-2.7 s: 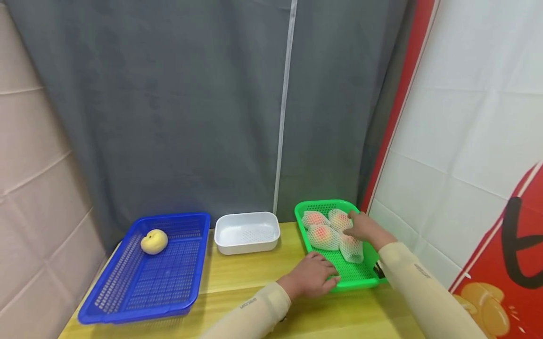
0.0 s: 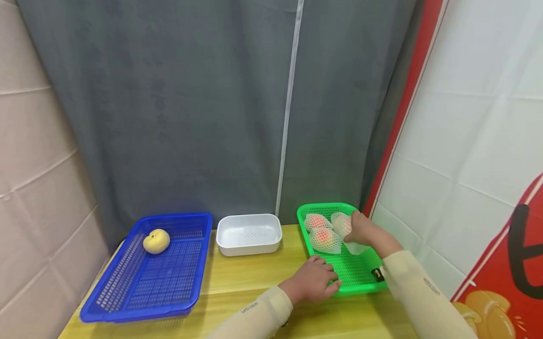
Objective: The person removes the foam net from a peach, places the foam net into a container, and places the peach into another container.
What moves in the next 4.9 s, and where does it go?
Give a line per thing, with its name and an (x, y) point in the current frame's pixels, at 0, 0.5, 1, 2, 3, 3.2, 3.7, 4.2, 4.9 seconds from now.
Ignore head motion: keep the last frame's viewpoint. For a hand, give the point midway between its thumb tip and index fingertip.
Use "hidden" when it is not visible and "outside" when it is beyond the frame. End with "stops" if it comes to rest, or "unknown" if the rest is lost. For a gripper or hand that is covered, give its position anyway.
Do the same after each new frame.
pink peach: (353, 235) (336, 233) (322, 236) (283, 256) (264, 269) (261, 277) (257, 284) (257, 282) (261, 280)
white foam net: (355, 242) (337, 236) (322, 239) (281, 257) (262, 270) (259, 278) (256, 285) (255, 283) (263, 281)
left hand: (341, 285) (336, 282) (302, 263) (249, 251) (241, 254) (241, 255) (244, 258) (245, 260) (245, 264)
right hand: (351, 229) (336, 233) (320, 236) (282, 261) (264, 273) (261, 279) (258, 287) (255, 285) (271, 263)

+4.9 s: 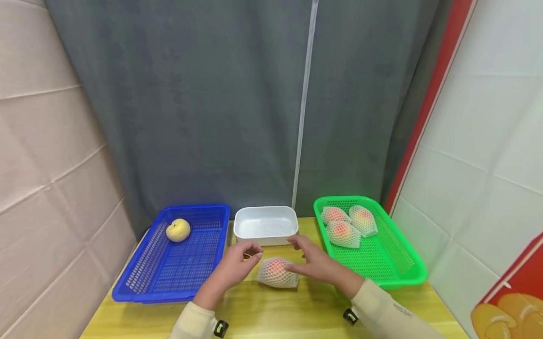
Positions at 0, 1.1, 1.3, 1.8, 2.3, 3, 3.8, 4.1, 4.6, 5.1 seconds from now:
pink peach: (277, 272) (277, 271) (278, 269) (280, 249) (280, 252) (275, 252) (270, 250) (266, 250) stops
white foam net: (278, 273) (275, 272) (275, 270) (278, 250) (278, 252) (277, 252) (277, 250) (277, 249) (279, 253) (283, 256)
left hand: (261, 256) (261, 256) (260, 256) (253, 250) (266, 251) (270, 256) (270, 253) stops
right hand: (286, 256) (275, 274) (276, 271) (278, 252) (277, 255) (273, 257) (272, 255) (277, 256) (280, 257) (280, 261)

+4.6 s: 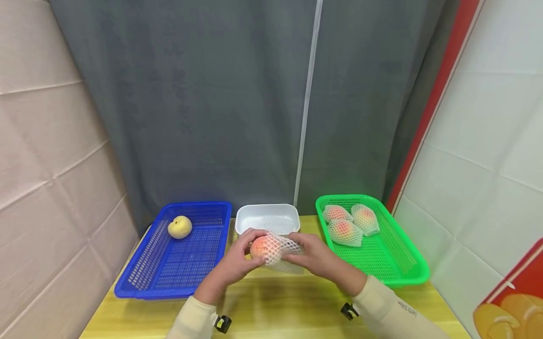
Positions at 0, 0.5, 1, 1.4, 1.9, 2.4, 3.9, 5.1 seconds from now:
pink peach: (265, 250) (265, 250) (264, 250) (263, 249) (260, 248) (258, 247) (253, 248) (250, 250)
white foam net: (281, 251) (284, 254) (285, 254) (284, 254) (285, 252) (282, 237) (256, 210) (255, 222)
left hand: (269, 249) (272, 249) (270, 249) (269, 249) (265, 247) (263, 246) (257, 246) (253, 246)
right hand: (281, 255) (281, 259) (282, 258) (284, 260) (285, 255) (287, 238) (262, 208) (257, 228)

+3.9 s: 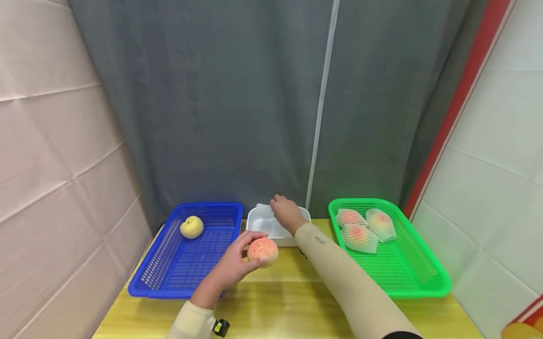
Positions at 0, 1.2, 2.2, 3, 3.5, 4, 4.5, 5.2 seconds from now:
pink peach: (263, 251) (260, 253) (265, 254) (271, 261) (268, 264) (252, 255) (242, 241) (217, 217)
white foam net: (266, 212) (265, 225) (271, 226) stops
left hand: (267, 249) (263, 250) (269, 251) (276, 260) (272, 263) (255, 253) (244, 240) (217, 213)
right hand: (273, 210) (268, 230) (290, 237) (302, 264) (300, 272) (300, 275) (301, 278) (304, 280)

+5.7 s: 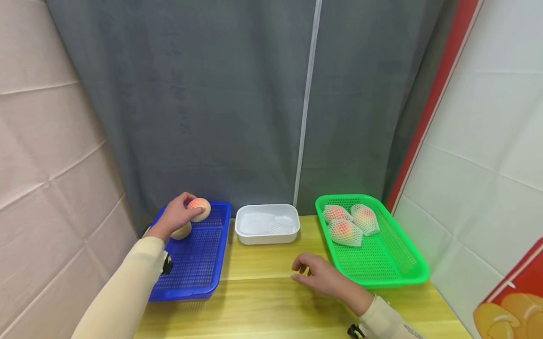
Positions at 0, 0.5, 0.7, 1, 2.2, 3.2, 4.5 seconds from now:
pink peach: (199, 209) (199, 211) (200, 216) (202, 220) (202, 225) stops
left hand: (198, 206) (198, 208) (199, 214) (202, 218) (198, 224) (198, 219) (276, 281)

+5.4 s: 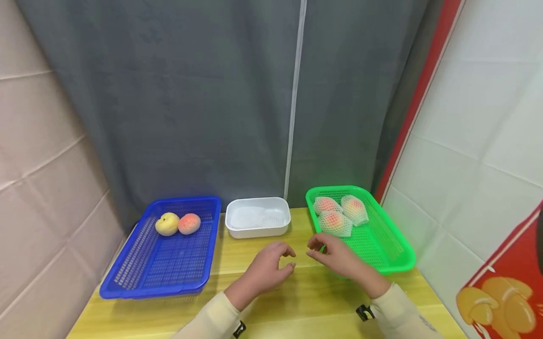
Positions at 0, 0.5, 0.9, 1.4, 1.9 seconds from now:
left hand: (295, 263) (335, 263) (352, 259) (354, 257) unknown
right hand: (308, 252) (339, 239) (345, 231) (342, 216) unknown

